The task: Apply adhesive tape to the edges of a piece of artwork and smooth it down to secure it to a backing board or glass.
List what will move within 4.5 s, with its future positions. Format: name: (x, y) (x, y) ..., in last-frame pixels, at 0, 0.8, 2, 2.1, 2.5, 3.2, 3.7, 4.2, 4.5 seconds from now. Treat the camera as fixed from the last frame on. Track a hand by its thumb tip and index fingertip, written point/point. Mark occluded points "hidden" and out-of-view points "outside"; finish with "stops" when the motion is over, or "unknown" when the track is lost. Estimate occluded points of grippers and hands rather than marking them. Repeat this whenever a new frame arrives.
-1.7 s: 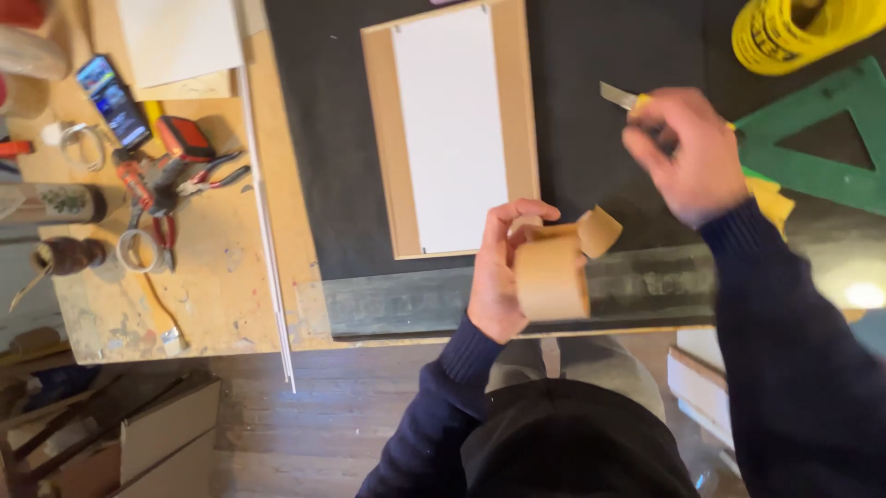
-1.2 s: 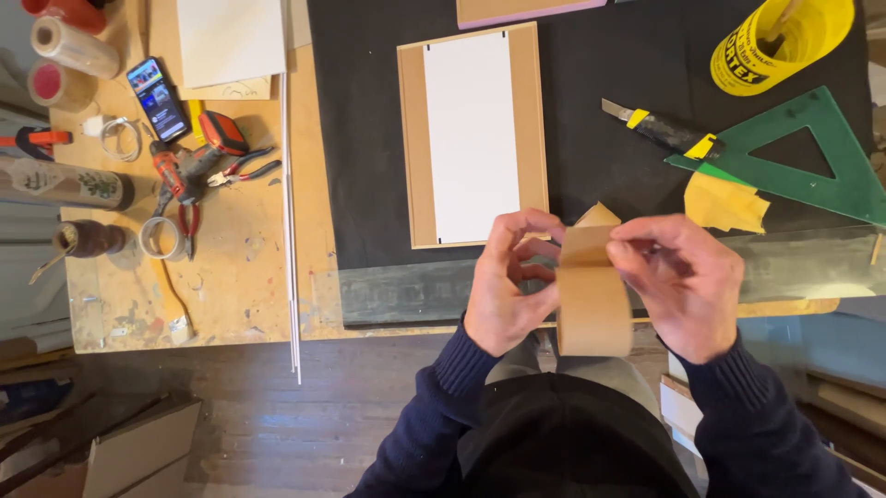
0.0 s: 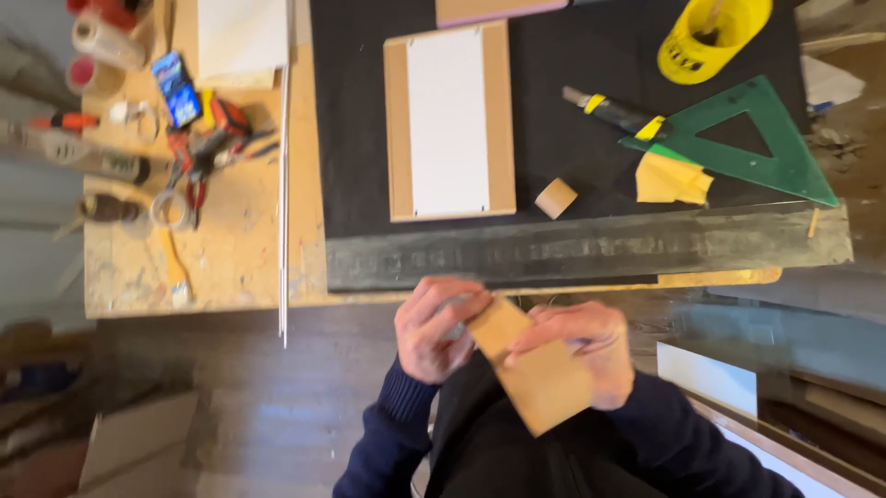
brown paper tape strip: (529, 365) (569, 350) (465, 331) (460, 319) (450, 265) (456, 262) stops
small brown paper tape roll: (555, 198) (555, 198) (555, 198) (555, 198) (555, 198) (577, 204) (574, 188) (572, 172) (572, 172)
yellow plastic tub: (712, 37) (712, 37) (712, 37) (712, 37) (712, 37) (712, 37) (712, 37) (728, 62) (729, 67)
black brush with wooden handle: (712, 19) (712, 19) (712, 19) (712, 19) (712, 19) (712, 19) (733, 26) (748, 22) (757, 17)
left hand: (480, 323)/(485, 298) (469, 421)/(464, 425) (377, 322)/(373, 309) (372, 314)/(366, 300) (378, 266)/(374, 262) (575, 212)/(572, 186) (668, 122)/(642, 55) (719, 98)/(732, 16) (721, 98)/(732, 17)
right hand: (519, 360)/(520, 346) (655, 311)/(647, 295) (539, 352)/(538, 335) (526, 333)/(522, 306) (500, 262)/(500, 247) (769, 75)/(776, 69) (730, 31)/(742, 38) (736, 41)/(749, 45) (746, 37)/(755, 38)

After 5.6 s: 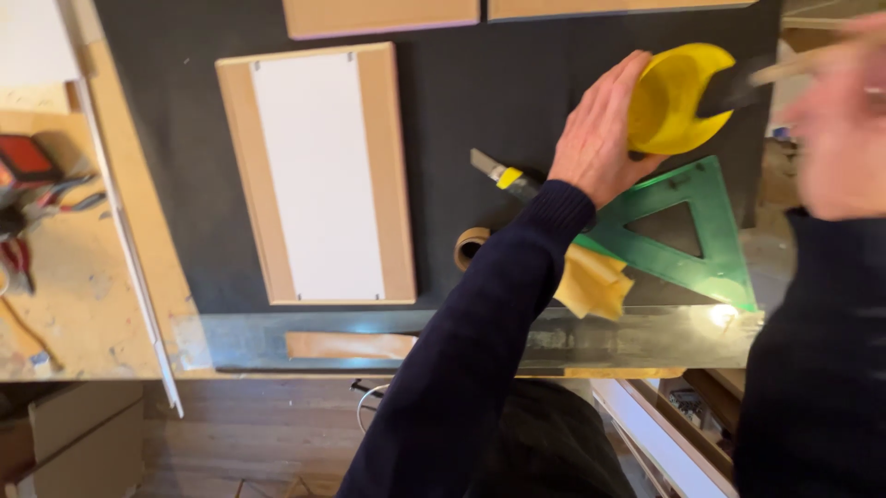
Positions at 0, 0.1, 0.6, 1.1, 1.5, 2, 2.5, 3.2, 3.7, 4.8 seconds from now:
brown paper tape strip: (352, 346) (352, 346) (352, 346) (365, 319) (368, 325) (373, 330) (364, 328) (376, 330) (374, 320) (389, 313)
black brush with wooden handle: (768, 75) (723, 126) (535, 342) (314, 364) (318, 361) (392, 368) (351, 373) (417, 376) (310, 389) (279, 356)
left hand: (656, 154)/(645, 52) (658, 158)/(626, 53) (390, 389)/(382, 378) (319, 362)/(299, 337) (313, 360)/(300, 337) (311, 360)/(306, 342) (311, 360)/(304, 342) (311, 358)/(307, 344) (413, 384)/(396, 357) (420, 357)/(389, 332)
right hand: (810, 86)/(821, 69) (839, 113)/(844, 100) (537, 345)/(544, 336) (325, 360)/(328, 355) (329, 356)/(332, 350) (403, 360)/(409, 356) (364, 366)/(367, 361) (429, 369)/(438, 365) (326, 375)/(322, 368) (293, 356)/(295, 342)

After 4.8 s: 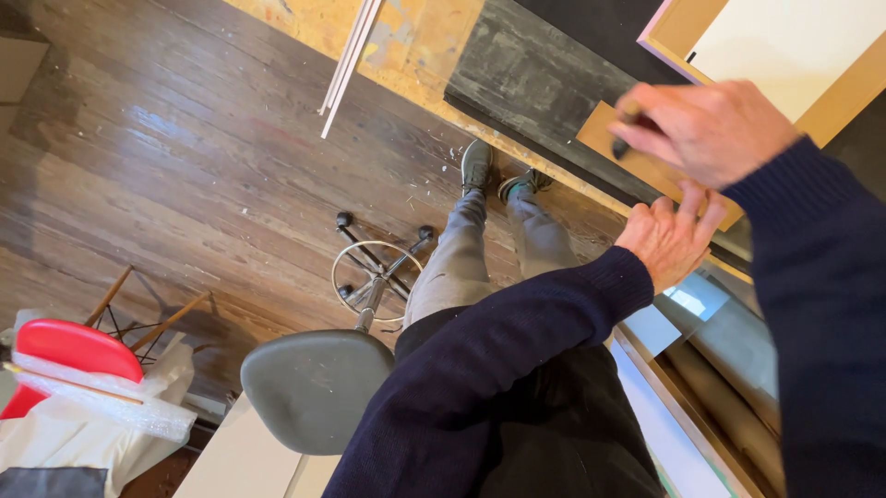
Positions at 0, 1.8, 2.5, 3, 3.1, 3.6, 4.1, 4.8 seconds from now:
brown paper tape strip: (651, 166) (733, 190) (716, 183) (759, 209) (766, 197) (786, 124) (775, 119) (766, 120)
left hand: (700, 239)/(710, 188) (714, 213)/(755, 187) (674, 209)/(697, 172) (625, 163)/(654, 121) (639, 153)/(669, 114) (697, 72)/(718, 3) (694, 60)/outside (680, 62)/outside
right hand: (623, 137)/(637, 120) outside (792, 257)/(802, 227) (838, 271)/(876, 252) (858, 266)/(885, 260) (850, 182)/(852, 176) (825, 188)/(830, 177) (819, 188)/(823, 185)

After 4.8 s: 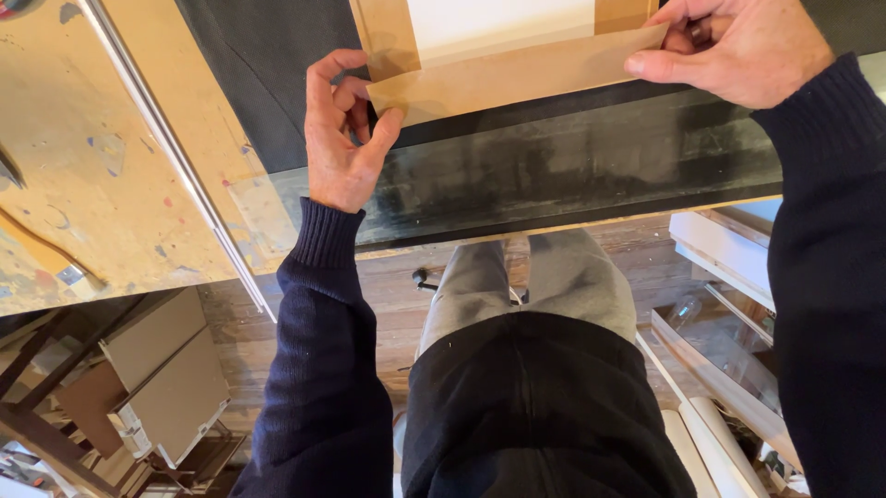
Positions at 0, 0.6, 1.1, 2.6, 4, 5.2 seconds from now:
right hand: (639, 66)/(649, 53) (637, 68)/(652, 58) (641, 68)/(653, 53) (687, 54)/(718, 5) (658, 58)/(694, 33) (659, 58)/(704, 33)

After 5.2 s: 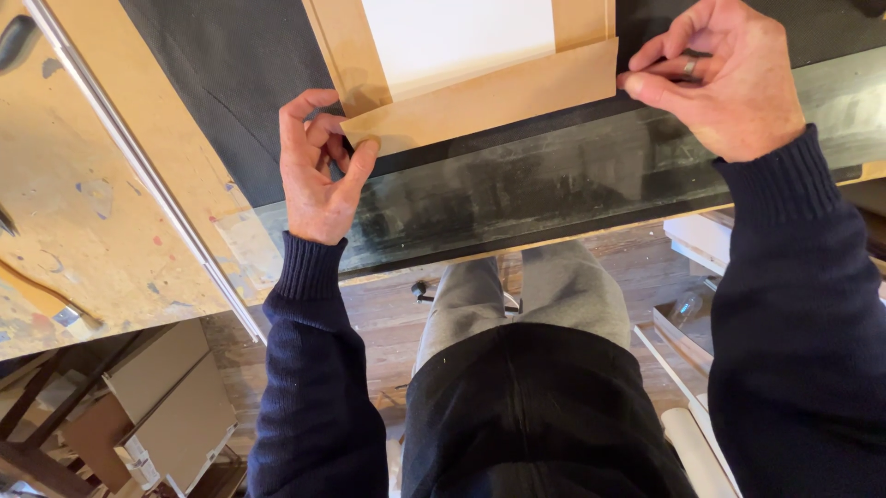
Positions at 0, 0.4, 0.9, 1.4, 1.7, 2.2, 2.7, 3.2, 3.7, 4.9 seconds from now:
brown paper tape strip: (485, 98) (501, 101) (534, 93) (537, 92) (544, 95) (541, 94) (549, 88) (553, 90) (549, 96) (515, 97)
left hand: (372, 145)/(333, 100) (382, 148)/(340, 100) (396, 149)/(350, 101) (395, 152)/(362, 119) (396, 153)/(362, 123) (388, 159)/(349, 127) (389, 147)/(336, 110) (385, 149)/(342, 113) (358, 107)/(336, 117) (445, 200)/(405, 153)
right hand: (631, 83)/(672, 59) (621, 97)/(664, 61) (662, 87)/(688, 69) (667, 85)/(687, 66) (673, 89)/(688, 67) (673, 84)/(690, 68) (676, 82)/(688, 71) (684, 82)/(697, 68) (678, 90)/(696, 85) (488, 197)/(474, 169)

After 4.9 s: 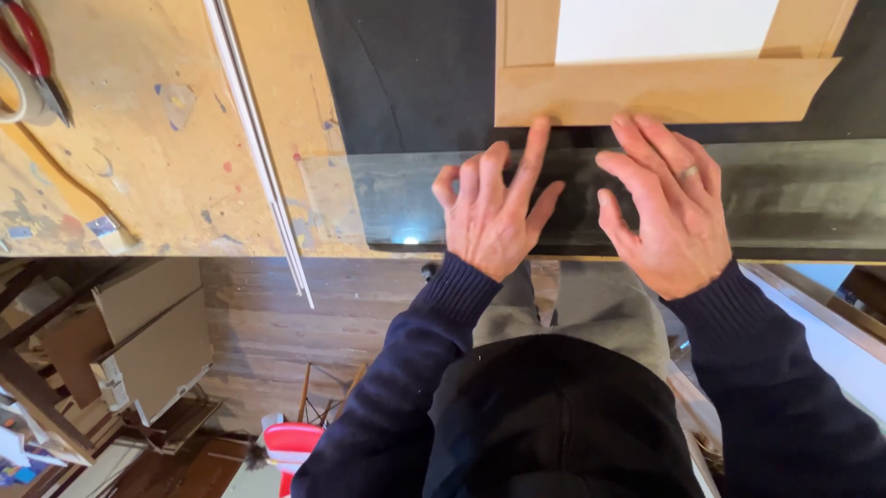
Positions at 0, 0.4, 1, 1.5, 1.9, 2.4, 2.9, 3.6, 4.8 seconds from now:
brown paper tape strip: (659, 91) (650, 94) (657, 96) (649, 98) (654, 94) (655, 108) (655, 108) (637, 99) (629, 81)
left hand: (553, 185)/(537, 126) (562, 187)/(548, 127) (493, 159)/(501, 125) (497, 164)/(503, 126) (511, 151)/(509, 126) (507, 314)/(503, 305) (489, 283)/(495, 271) (568, 172)/(495, 95) outside
right hand: (608, 192)/(610, 159) (591, 194)/(599, 157) (589, 143)/(590, 149) (576, 148)/(580, 158) (641, 170)/(640, 155) (833, 296)/(829, 298) (730, 288)/(738, 259) (676, 175)/(789, 92) outside

